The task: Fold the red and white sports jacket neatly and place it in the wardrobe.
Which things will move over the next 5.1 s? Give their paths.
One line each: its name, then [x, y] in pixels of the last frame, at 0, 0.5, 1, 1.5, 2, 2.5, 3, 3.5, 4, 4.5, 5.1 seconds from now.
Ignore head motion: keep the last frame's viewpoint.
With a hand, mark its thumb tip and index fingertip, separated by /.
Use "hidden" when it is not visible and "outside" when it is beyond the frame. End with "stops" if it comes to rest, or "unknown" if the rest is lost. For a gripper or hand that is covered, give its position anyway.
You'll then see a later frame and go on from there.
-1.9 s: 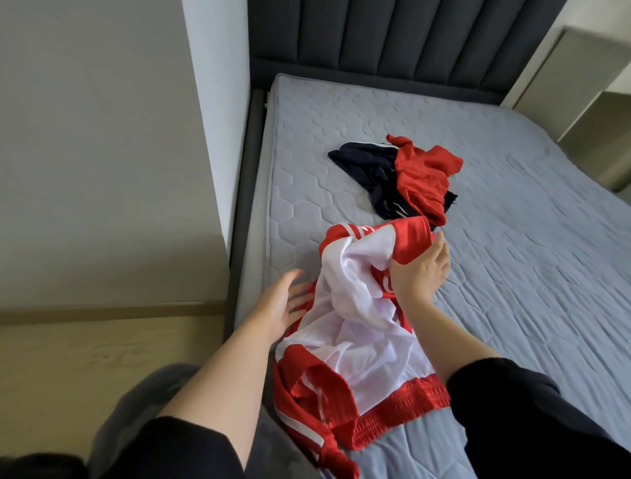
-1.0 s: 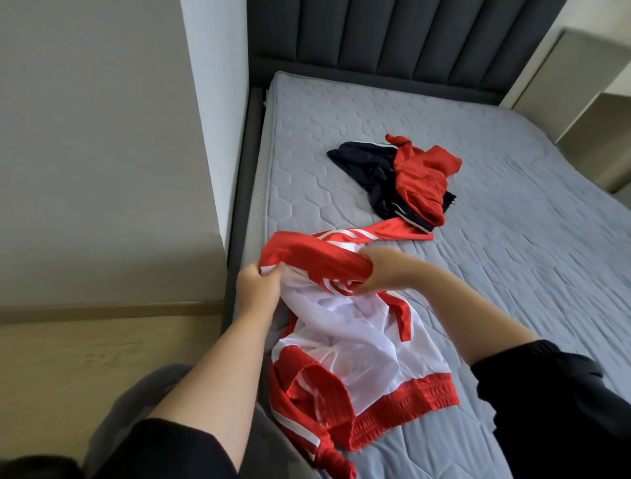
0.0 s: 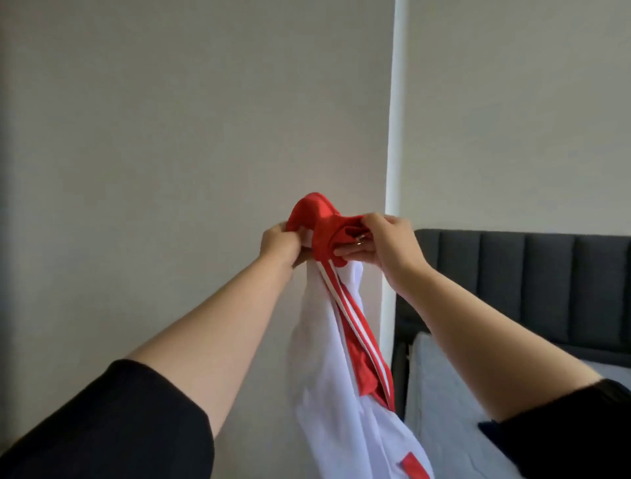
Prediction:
red and white sports jacket: [345, 385] [222, 335] [243, 353] [280, 364] [322, 375] [346, 399] [356, 410] [356, 414] [397, 388] [555, 445] outside
left hand: [306, 235]/[310, 224] [254, 176]/[261, 166] [233, 162]/[243, 222] [214, 229]/[226, 242] [277, 245]/[282, 256] [272, 261]/[281, 257] [311, 307]/[327, 294] [325, 245]/[329, 265] [354, 260]/[361, 252] [493, 188]/[456, 195] [511, 416]/[485, 413]
right hand: [363, 228]/[345, 234] [278, 196]/[286, 197] [261, 199]/[260, 199] [323, 195]/[324, 195] [360, 207]/[367, 199] [406, 234]/[405, 240] [406, 234]/[384, 274] [411, 330]/[373, 314] [472, 217]/[463, 237] outside outside

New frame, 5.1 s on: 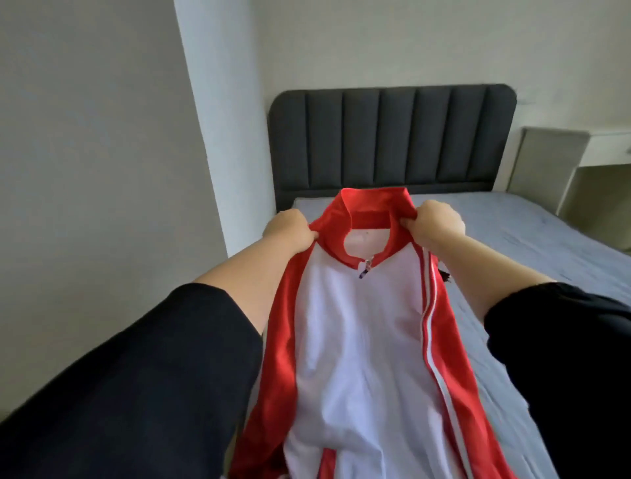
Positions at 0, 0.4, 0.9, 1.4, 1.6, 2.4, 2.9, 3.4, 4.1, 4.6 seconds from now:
red and white sports jacket: [365, 360] [359, 346] [356, 339] [359, 358] [363, 364] [347, 354] [345, 355] [345, 370] [347, 367] [354, 381]
left hand: [317, 230]/[303, 235] [317, 266]/[320, 268] [325, 327]/[325, 301] [293, 366]/[278, 338] [270, 371]/[262, 372] [295, 368]/[292, 354] [320, 388]/[305, 363] [317, 421]/[315, 390] [311, 453]/[316, 449] outside/[375, 449]
right hand: [403, 216]/[417, 223] [386, 251]/[387, 264] [352, 327]/[368, 320] [348, 363]/[361, 347] [341, 376]/[352, 359] [337, 390]/[349, 370] [336, 389]/[347, 367] [353, 464]/[362, 433] [382, 469]/[378, 459] [494, 462]/[493, 454]

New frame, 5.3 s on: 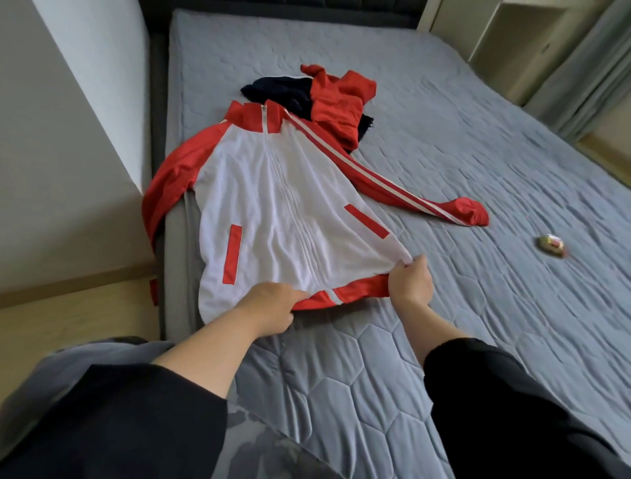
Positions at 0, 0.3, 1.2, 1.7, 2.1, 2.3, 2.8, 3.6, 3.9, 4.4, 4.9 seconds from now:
red and white sports jacket: [291, 217] [289, 229] [290, 232] [295, 227] [295, 224] [297, 229] [293, 227] [290, 223] [282, 218] [265, 211] [297, 239]
left hand: [288, 309]/[313, 291] [305, 306]/[304, 313] [259, 258]/[251, 232] [284, 234]/[278, 212] [276, 237]/[274, 216] [245, 229]/[234, 208] [207, 223]/[205, 231] [175, 224]/[181, 223] [133, 205]/[146, 203] [81, 170]/[109, 185] [235, 253]/[252, 229]
right hand: [408, 265]/[411, 270] [389, 278]/[402, 250] [344, 243]/[351, 233] [357, 205]/[356, 212] [350, 195]/[358, 182] [343, 213]/[354, 203] [238, 219]/[252, 203] [238, 222]/[252, 202] [238, 226]/[252, 204] [242, 217]/[254, 205] [367, 214]/[351, 217]

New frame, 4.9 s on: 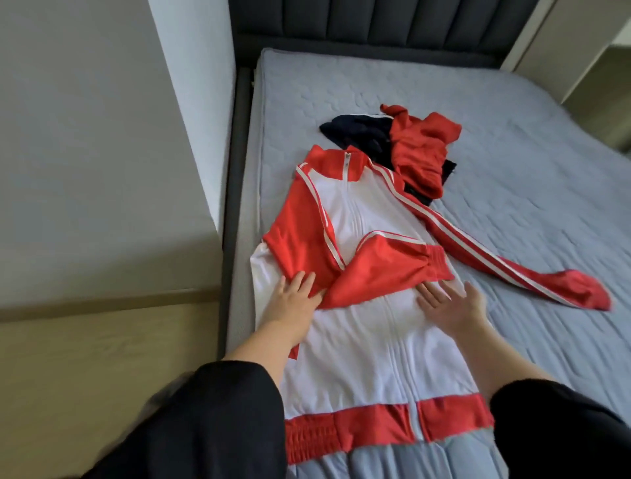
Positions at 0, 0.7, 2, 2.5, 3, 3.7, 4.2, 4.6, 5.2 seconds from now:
red and white sports jacket: [370, 296] [375, 293] [375, 296] [367, 288] [364, 286] [364, 291] [364, 291] [357, 289] [363, 292]
left hand: [304, 307]/[324, 281] [302, 279]/[299, 277] [296, 266]/[303, 258] [269, 239]/[274, 236] [272, 253]/[265, 235] [336, 270]/[336, 236] [376, 303]/[371, 269] [406, 338]/[407, 303] [397, 330]/[401, 303]
right hand: [458, 281]/[435, 280] [440, 299]/[443, 296] [365, 306]/[372, 275] [370, 249]/[375, 257] [369, 234]/[370, 244] [379, 268]/[384, 251] [425, 318]/[441, 304] [488, 290]/[510, 271] [503, 237]/[504, 236]

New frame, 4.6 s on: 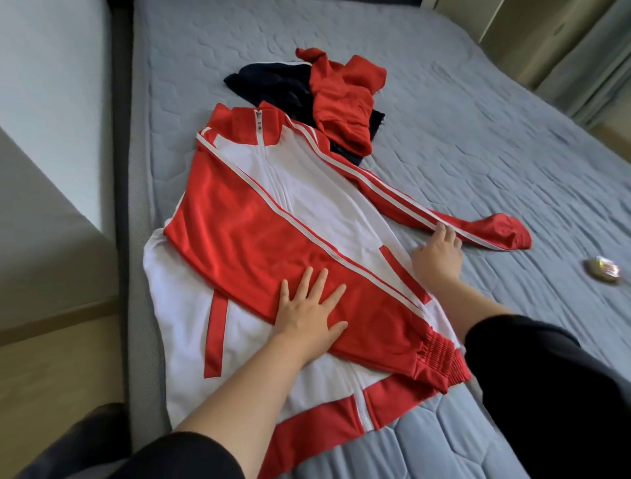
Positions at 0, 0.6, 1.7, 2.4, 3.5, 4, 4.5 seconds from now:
red and white sports jacket: [296, 267] [299, 271] [295, 283] stops
left hand: [346, 318]/[343, 278] [336, 310]/[338, 279] [297, 320]/[300, 314] [288, 317]/[280, 321] [248, 351]/[222, 343] [245, 321]/[237, 318] [244, 270]/[245, 277]
right hand: [424, 249]/[443, 225] [433, 192]/[434, 191] [374, 318]/[390, 340] [367, 286]/[369, 301] [309, 333]/[308, 328] [330, 308]/[331, 308] [337, 265]/[341, 277]

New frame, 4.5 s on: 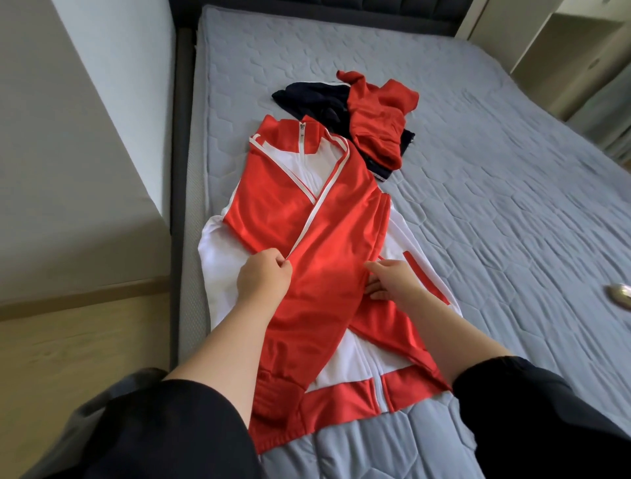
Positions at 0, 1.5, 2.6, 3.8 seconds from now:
left hand: [283, 257]/[283, 265] [316, 272]/[305, 242] [291, 288]/[268, 288] [260, 262]/[253, 249]
right hand: [364, 263]/[367, 274] [349, 248]/[363, 230] [329, 299]/[341, 269] [321, 271]/[332, 249]

